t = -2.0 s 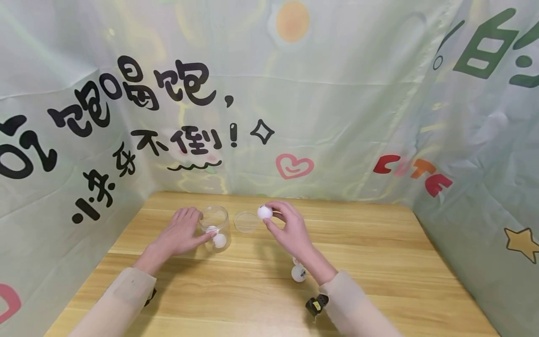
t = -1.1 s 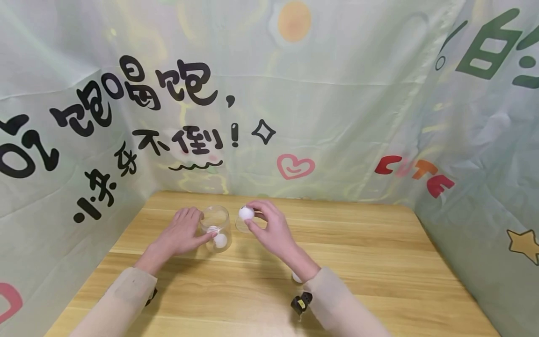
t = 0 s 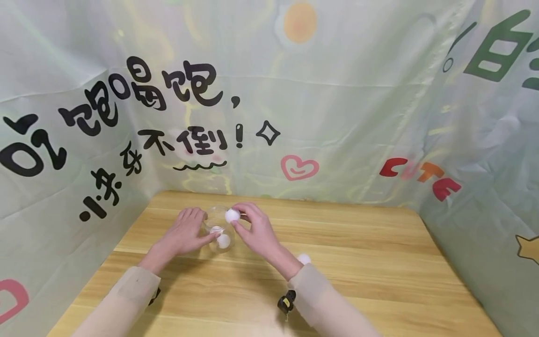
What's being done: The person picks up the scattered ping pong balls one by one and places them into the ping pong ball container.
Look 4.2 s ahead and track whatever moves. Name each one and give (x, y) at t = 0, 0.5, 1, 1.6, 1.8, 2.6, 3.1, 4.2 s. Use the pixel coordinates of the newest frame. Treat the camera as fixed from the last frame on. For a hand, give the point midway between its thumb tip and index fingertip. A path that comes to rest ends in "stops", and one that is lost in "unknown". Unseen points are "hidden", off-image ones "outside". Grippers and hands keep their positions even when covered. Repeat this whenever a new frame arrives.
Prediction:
white ping pong ball: (232, 216) (227, 214) (224, 216) (221, 223) (225, 226) stops
right hand: (235, 217) (231, 215) (227, 216) (227, 216) (228, 217) (236, 216) (249, 216) (291, 225)

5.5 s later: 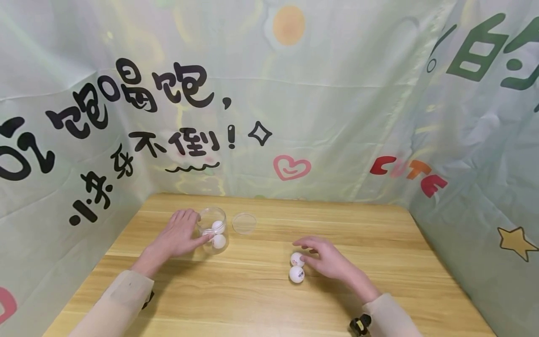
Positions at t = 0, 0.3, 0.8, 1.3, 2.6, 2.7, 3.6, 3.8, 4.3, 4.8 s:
white ping pong ball with pink logo: (296, 259) (297, 259) (297, 258) (299, 257) (298, 244) (297, 242) (287, 226) (283, 223) (273, 221) (262, 219)
right hand: (302, 253) (302, 257) (302, 259) (304, 257) (303, 246) (303, 244) (292, 228) (289, 226) (278, 224) (267, 222)

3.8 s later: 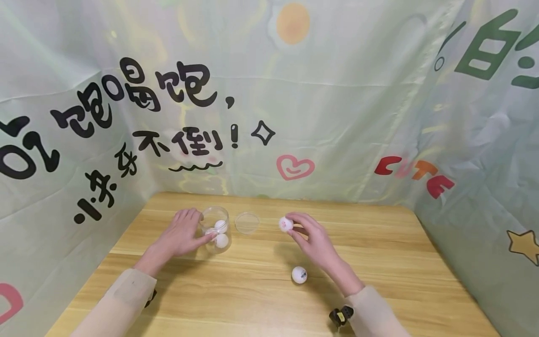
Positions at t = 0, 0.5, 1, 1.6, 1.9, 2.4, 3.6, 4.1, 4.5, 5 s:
white ping pong ball with pink logo: (286, 224) (276, 221) (265, 219) (255, 217) (249, 217) (242, 216) (226, 214) (221, 215) (219, 216) (217, 217)
right hand: (291, 226) (281, 224) (270, 222) (259, 219) (253, 219) (247, 218) (230, 216) (225, 216) stops

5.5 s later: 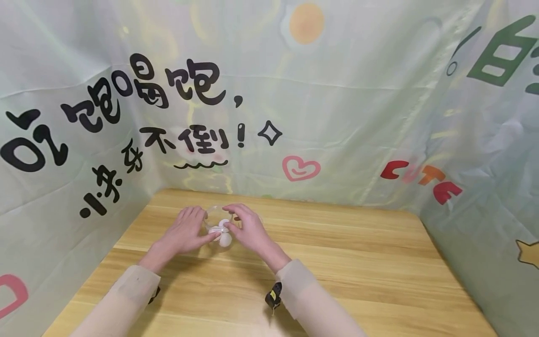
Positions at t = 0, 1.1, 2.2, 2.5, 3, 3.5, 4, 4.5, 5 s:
right hand: (227, 217) (234, 213) (274, 221) (282, 228) (294, 242) (300, 253) (303, 264) (303, 275) (303, 279)

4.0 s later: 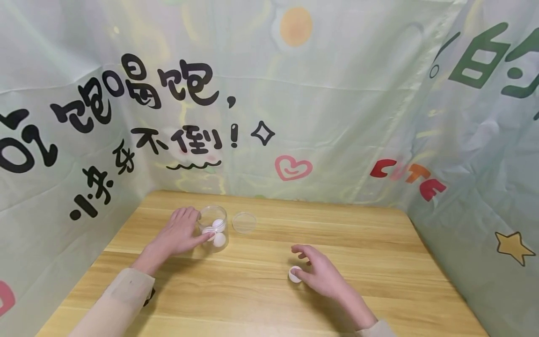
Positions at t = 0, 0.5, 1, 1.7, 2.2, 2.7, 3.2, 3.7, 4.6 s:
white ping pong ball with dark logo: (295, 274) (295, 274) (296, 273) (295, 271) (293, 264) (290, 255) (285, 244) (278, 236) (263, 227)
right hand: (296, 261) (297, 272) (297, 275) (297, 273) (296, 267) (293, 258) (288, 248) (281, 240) (266, 231)

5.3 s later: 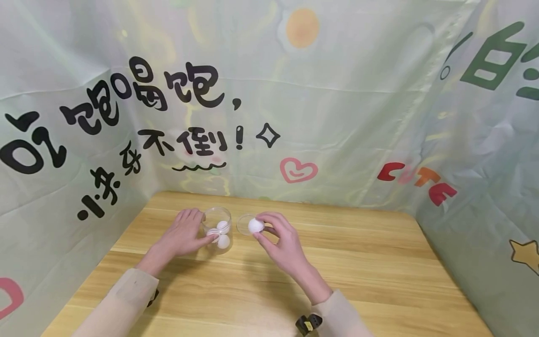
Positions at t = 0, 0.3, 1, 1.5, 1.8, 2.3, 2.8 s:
white ping pong ball with dark logo: (256, 226) (251, 224) (242, 221) (235, 219) (233, 217) (228, 214) (224, 212)
right hand: (259, 229) (254, 227) (244, 224) (238, 221) (236, 219) (231, 217) (225, 214)

